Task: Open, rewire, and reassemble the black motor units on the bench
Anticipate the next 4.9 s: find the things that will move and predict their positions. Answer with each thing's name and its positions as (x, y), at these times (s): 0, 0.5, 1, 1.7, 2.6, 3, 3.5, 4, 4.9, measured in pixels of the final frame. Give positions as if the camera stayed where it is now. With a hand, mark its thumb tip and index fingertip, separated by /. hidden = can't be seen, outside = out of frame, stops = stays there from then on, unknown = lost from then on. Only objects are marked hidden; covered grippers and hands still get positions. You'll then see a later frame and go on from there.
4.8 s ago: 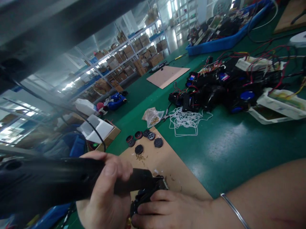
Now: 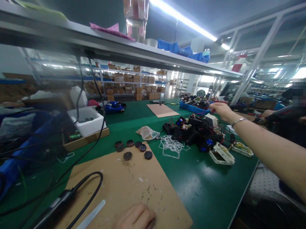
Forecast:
black motor unit with blue battery: (196, 124) (188, 120) (131, 218) (137, 202) (151, 185) (148, 185) (146, 192) (150, 195) (148, 192)
white cover with circuit board: (211, 121) (209, 113) (157, 192) (178, 213) stops
round black cap: (128, 156) (128, 156) (128, 156) (128, 156) (128, 150) (132, 186) (135, 194) stops
right hand: (208, 102)/(207, 101) (206, 83)/(211, 87) (146, 182)/(152, 186) (151, 175)/(145, 173) (151, 184)/(149, 181) (151, 186)/(150, 183) (151, 189)/(150, 187) (152, 193)/(150, 192) (151, 194)/(149, 192)

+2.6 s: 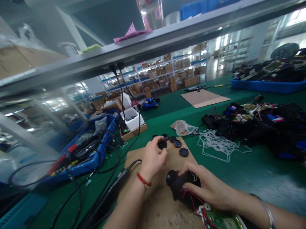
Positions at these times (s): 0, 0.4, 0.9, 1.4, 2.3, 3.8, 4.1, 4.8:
black motor unit with blue battery: (184, 186) (182, 184) (179, 192) (183, 197) (181, 193) (180, 197) (178, 195) (178, 200)
flat metal wrench: (126, 207) (126, 207) (126, 207) (126, 207) (126, 207) (126, 207) (126, 207) (135, 220)
round black cap: (162, 145) (166, 180) (169, 189) (169, 189) (169, 188) (169, 192) (170, 189) (169, 194)
left hand: (165, 149)/(165, 141) (166, 191)/(167, 172) (166, 197)/(175, 182) (166, 202)/(177, 192) (169, 195)/(168, 182) (171, 200)/(171, 188) (163, 205)/(167, 182) outside
right hand: (184, 185)/(182, 182) (185, 187)/(184, 183) (185, 191)/(183, 188) (185, 195)/(182, 193) (184, 196)/(182, 193) (186, 198)/(181, 196) (186, 195)/(182, 193) (188, 200)/(181, 201)

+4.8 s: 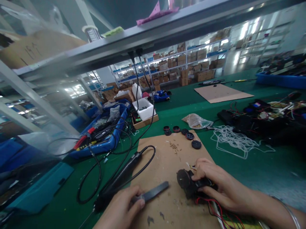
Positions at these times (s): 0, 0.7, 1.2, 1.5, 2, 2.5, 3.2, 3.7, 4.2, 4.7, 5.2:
black motor unit with blue battery: (192, 183) (193, 196) (192, 197) (192, 195) (193, 196) (196, 187) (193, 171) (185, 165) (184, 165) (196, 177) (192, 174)
flat metal wrench: (148, 195) (160, 214) (163, 208) (164, 196) (177, 198) (170, 182) (157, 185) (148, 188) stops
round black cap: (182, 178) (181, 190) (181, 192) (181, 188) (183, 190) (184, 181) hidden hidden hidden hidden hidden
left hand: (144, 201)/(143, 205) (160, 217)/(156, 221) (158, 214)/(158, 221) (153, 205)/(157, 206) (171, 195)/(161, 215) (165, 183)/(156, 186) (184, 170)/(190, 170) (180, 178)/(182, 160) (180, 177)/(184, 163) (190, 194)/(182, 164) (197, 150)/(205, 142)
right hand: (202, 185)/(196, 184) (200, 194)/(197, 202) (199, 199)/(196, 207) (199, 193)/(199, 201) (201, 198)/(196, 201) (196, 188)/(195, 186) (202, 182)/(195, 183) (207, 173)/(194, 167) (215, 158)/(207, 159) (197, 187)/(188, 174) (195, 180)/(192, 177)

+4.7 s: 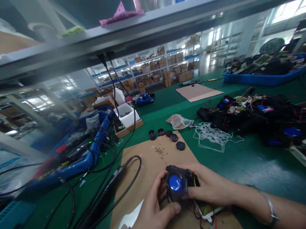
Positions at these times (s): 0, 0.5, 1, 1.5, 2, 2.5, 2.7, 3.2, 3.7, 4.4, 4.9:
black motor unit with blue battery: (181, 184) (176, 182) (174, 180) (175, 184) (172, 189) (176, 191) (175, 189) stops
round black cap: (180, 146) (181, 146) (165, 152) (163, 185) (163, 187) (164, 188) (163, 186) (163, 187) (163, 189) (163, 191) (164, 191)
left hand: (176, 206)/(168, 171) (181, 153)/(187, 143) (171, 158)/(171, 146) (164, 193)/(167, 177) (165, 202)/(166, 177) (162, 199)/(166, 178) (163, 196)/(162, 177) (155, 201)/(170, 190) (159, 203)/(169, 185) (165, 204)/(160, 183) (162, 204)/(162, 182)
right hand: (181, 198)/(172, 184) (180, 188)/(178, 184) (178, 185)/(181, 184) (174, 195)/(179, 190) (174, 202)/(179, 195) (173, 206)/(180, 198) (174, 204)/(178, 189) (175, 205)/(165, 169) (176, 210)/(165, 171) (178, 208)/(165, 172) (179, 208)/(166, 172)

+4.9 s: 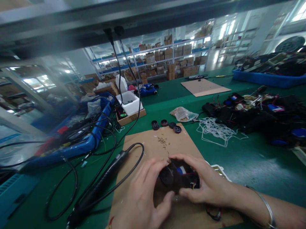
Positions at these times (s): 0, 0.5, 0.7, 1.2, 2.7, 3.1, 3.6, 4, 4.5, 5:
black motor unit with blue battery: (182, 175) (182, 178) (181, 176) (181, 177) (185, 177) (184, 180) (182, 183) (182, 181) (183, 188) (184, 183)
flat metal wrench: (154, 180) (154, 180) (154, 180) (154, 180) (139, 192) (140, 209) (142, 216) (156, 198) (160, 227) (157, 207)
round black cap: (166, 176) (166, 177) (166, 178) (165, 181) (168, 176) (168, 180) (166, 183) (167, 181) (169, 188) (171, 183)
left hand: (166, 187)/(168, 167) (162, 186)/(175, 177) (171, 194)/(167, 172) (172, 191)/(167, 170) (130, 214)/(135, 201) (136, 215)/(132, 222) (143, 213)/(144, 224) outside/(154, 205) outside unknown
right hand: (182, 192)/(170, 159) (182, 192)/(169, 160) (181, 190)/(170, 159) (182, 192)/(170, 160) (184, 188)/(172, 160) (185, 191)/(172, 164) (183, 197)/(169, 167) (183, 194)/(169, 167) (187, 203)/(170, 176) (187, 201)/(172, 169)

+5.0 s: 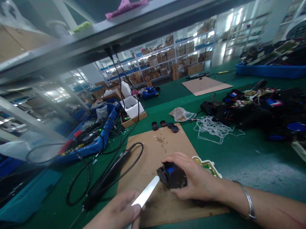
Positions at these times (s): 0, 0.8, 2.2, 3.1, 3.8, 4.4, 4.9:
black motor unit with blue battery: (173, 176) (171, 169) (171, 176) (160, 177) (165, 175) (157, 157) (156, 158)
white cover with circuit board: (208, 169) (208, 169) (208, 169) (197, 171) (185, 136) (182, 173) (178, 173)
flat metal wrench: (148, 193) (148, 178) (146, 170) hidden (127, 182) stops
right hand: (176, 190)/(163, 164) (172, 181)/(161, 158) (170, 187)/(163, 151) (193, 157)/(192, 158) (193, 125)/(192, 128) (180, 156)/(180, 160) (205, 138)/(210, 139)

